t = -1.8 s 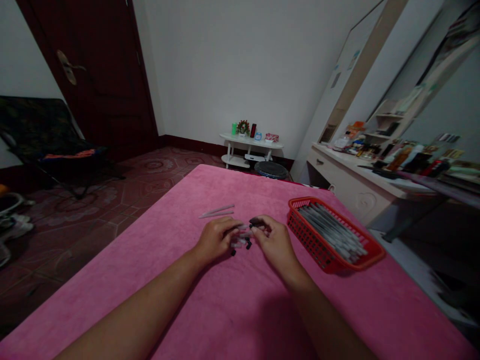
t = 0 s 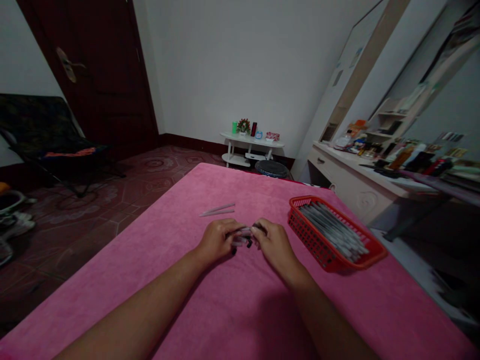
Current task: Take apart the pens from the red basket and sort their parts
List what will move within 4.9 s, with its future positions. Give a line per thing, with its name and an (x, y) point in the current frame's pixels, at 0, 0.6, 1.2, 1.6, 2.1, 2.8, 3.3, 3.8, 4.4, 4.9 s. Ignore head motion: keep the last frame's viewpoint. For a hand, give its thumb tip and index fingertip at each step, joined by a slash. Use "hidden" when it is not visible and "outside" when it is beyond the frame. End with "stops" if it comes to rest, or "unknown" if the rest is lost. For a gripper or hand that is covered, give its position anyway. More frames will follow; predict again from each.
clear pen with black end: (241, 231) (242, 233) (243, 233) (243, 233) (243, 233) (219, 211) (225, 211) (230, 214) (234, 220) (237, 221)
clear pen cap: hidden hidden hidden hidden hidden (240, 234) (260, 222) (255, 222) (253, 226) hidden
left hand: (239, 234)/(248, 231) (242, 235)/(251, 232) (242, 235)/(251, 233) (242, 235)/(251, 234) (239, 237)/(250, 232) (217, 201)/(212, 201) (223, 204)/(223, 208) (225, 206)/(224, 211) (230, 210)/(224, 214) (231, 213)/(222, 212)
right hand: (253, 228)/(253, 237) (254, 225)/(257, 240) (254, 227)/(255, 239) (254, 227)/(255, 241) (252, 225)/(254, 242) (248, 239)/(236, 231) (262, 218)/(265, 219) (254, 223)/(258, 220) (253, 227)/(253, 228) (255, 229)/(254, 234)

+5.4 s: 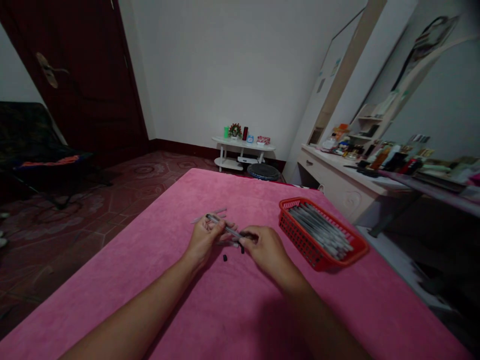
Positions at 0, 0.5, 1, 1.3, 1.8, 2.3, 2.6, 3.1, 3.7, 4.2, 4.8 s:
clear pen with black end: (229, 229) (321, 212) hidden hidden hidden hidden hidden hidden hidden hidden hidden
clear pen barrel: (223, 233) (223, 233) (223, 233) (227, 234) (225, 229) (227, 232) (230, 235) (198, 206) (200, 208) (221, 226) (228, 231)
black ink refill: hidden (263, 242) (263, 242) (260, 240) (256, 233) (255, 235) (246, 235) hidden hidden hidden hidden
small black end plug: (225, 258) (225, 258) (225, 258) (225, 258) (225, 258) (225, 258) (225, 258) (225, 258) (225, 257) (248, 226) (245, 228)
left hand: (227, 221)/(221, 221) (212, 214)/(210, 215) (220, 231)/(222, 228) (219, 234)/(224, 232) (219, 229)/(225, 228) (220, 232)/(227, 232) (228, 237)/(232, 238) (204, 211)/(207, 206) (206, 211)/(209, 207) (227, 226)/(231, 225) (229, 230)/(233, 231)
right hand: (243, 240)/(238, 244) (329, 216)/(331, 217) (310, 212)/(308, 209) (267, 242)/(267, 239) (266, 237)/(262, 236) (267, 237)/(261, 238) (257, 237)/(251, 239) (243, 237)/(238, 238) (225, 262)/(224, 259) (252, 230)/(247, 228) (250, 231)/(245, 229)

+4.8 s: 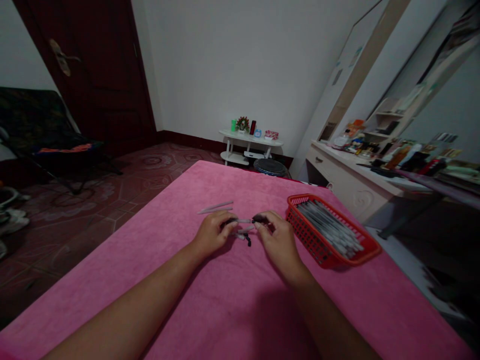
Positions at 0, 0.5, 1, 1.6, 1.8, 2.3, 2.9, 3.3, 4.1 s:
clear pen barrel: (239, 222) (240, 222) (241, 225) (242, 227) (242, 225) (242, 227) (242, 230) (217, 202) (203, 203)
left hand: (237, 222)/(240, 223) (238, 223)/(240, 225) (241, 226)/(242, 228) (241, 227)/(242, 230) (240, 225)/(241, 229) (241, 227)/(243, 231) (242, 229)/(242, 234) (223, 207)/(226, 206) (208, 199)/(204, 201)
right hand: (258, 224)/(253, 222) (258, 224)/(252, 223) (257, 224)/(254, 230) (256, 222)/(257, 238) (254, 225)/(255, 235) (254, 223)/(256, 239) (254, 229)/(257, 240) (288, 202)/(280, 208) (268, 219)/(255, 227)

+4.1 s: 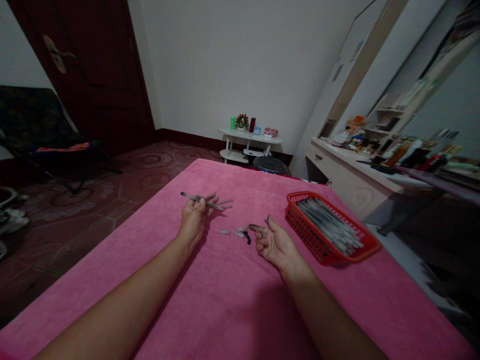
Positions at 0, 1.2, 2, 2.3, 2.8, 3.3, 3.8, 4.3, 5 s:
clear pen barrel: (202, 201) (218, 208) (227, 216) (229, 217) (233, 219) hidden hidden hidden hidden
clear pen barrel: (223, 202) (223, 202) (223, 202) (223, 202) (223, 202) (223, 202) (223, 202) (229, 210) (226, 200)
left hand: (207, 196)/(203, 199) (226, 204)/(218, 207) (237, 213)/(226, 210) (239, 218)/(226, 216) (244, 222)/(231, 218) (226, 209)/(227, 208) (215, 213)/(219, 211) (212, 214)/(214, 214) (224, 208)/(226, 201)
right hand: (268, 217)/(255, 224) (246, 230)/(244, 225) (249, 229)/(245, 230) (248, 232)/(246, 235) (247, 234)/(248, 241) unknown

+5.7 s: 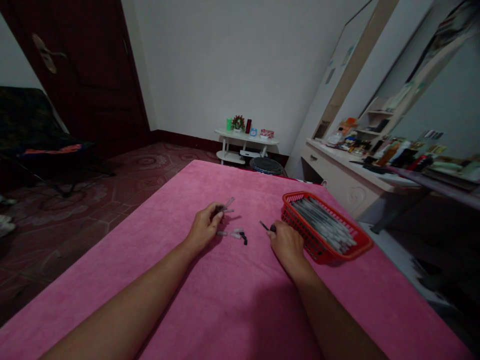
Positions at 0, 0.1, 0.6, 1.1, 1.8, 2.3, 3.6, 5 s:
clear pen barrel: (221, 208) (221, 207) (196, 199) (223, 212) (231, 221) (224, 214) (226, 214) (238, 227)
black ink refill: (269, 229) (270, 228) (263, 221) (264, 213) (259, 222) (248, 212) hidden hidden
small black end plug: (242, 235) (242, 235) (242, 235) (242, 235) (242, 235) (242, 235) (253, 224) (251, 229)
left hand: (222, 213)/(226, 211) (221, 212)/(224, 210) (200, 200)/(199, 198) (220, 216)/(225, 212) (223, 228)/(234, 220) (222, 220)/(230, 216) (220, 220)/(229, 214) (231, 229)/(236, 228)
right hand: (272, 232)/(274, 232) (273, 231)/(274, 232) (264, 222)/(263, 225) (266, 218)/(261, 216) (268, 225)/(259, 225) (271, 217)/(269, 207) (253, 226)/(254, 226) (254, 228)/(251, 230)

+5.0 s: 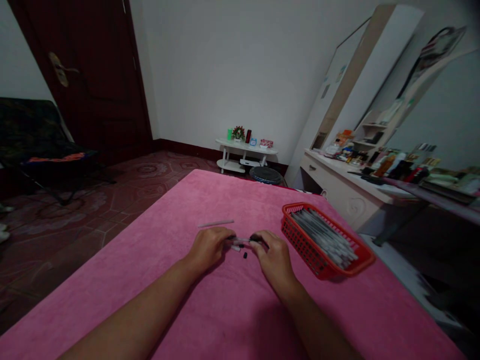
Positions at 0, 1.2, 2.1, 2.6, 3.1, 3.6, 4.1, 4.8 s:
clear pen barrel: (237, 241) (238, 238) (238, 240) (239, 242) (226, 229) (213, 220) (213, 221) (219, 225)
left hand: (230, 241)/(236, 240) (229, 240)/(236, 239) (230, 241)/(237, 242) (230, 243)/(238, 244) (226, 235)/(231, 230) (220, 217)/(213, 215) (220, 217)/(215, 218) (228, 223)/(218, 222)
right hand: (254, 241)/(251, 242) (252, 241)/(253, 243) (252, 239)/(255, 249) (253, 239)/(255, 258) (255, 234)/(253, 253) (240, 250)/(233, 243) (244, 248)/(238, 245) (244, 245)/(242, 242)

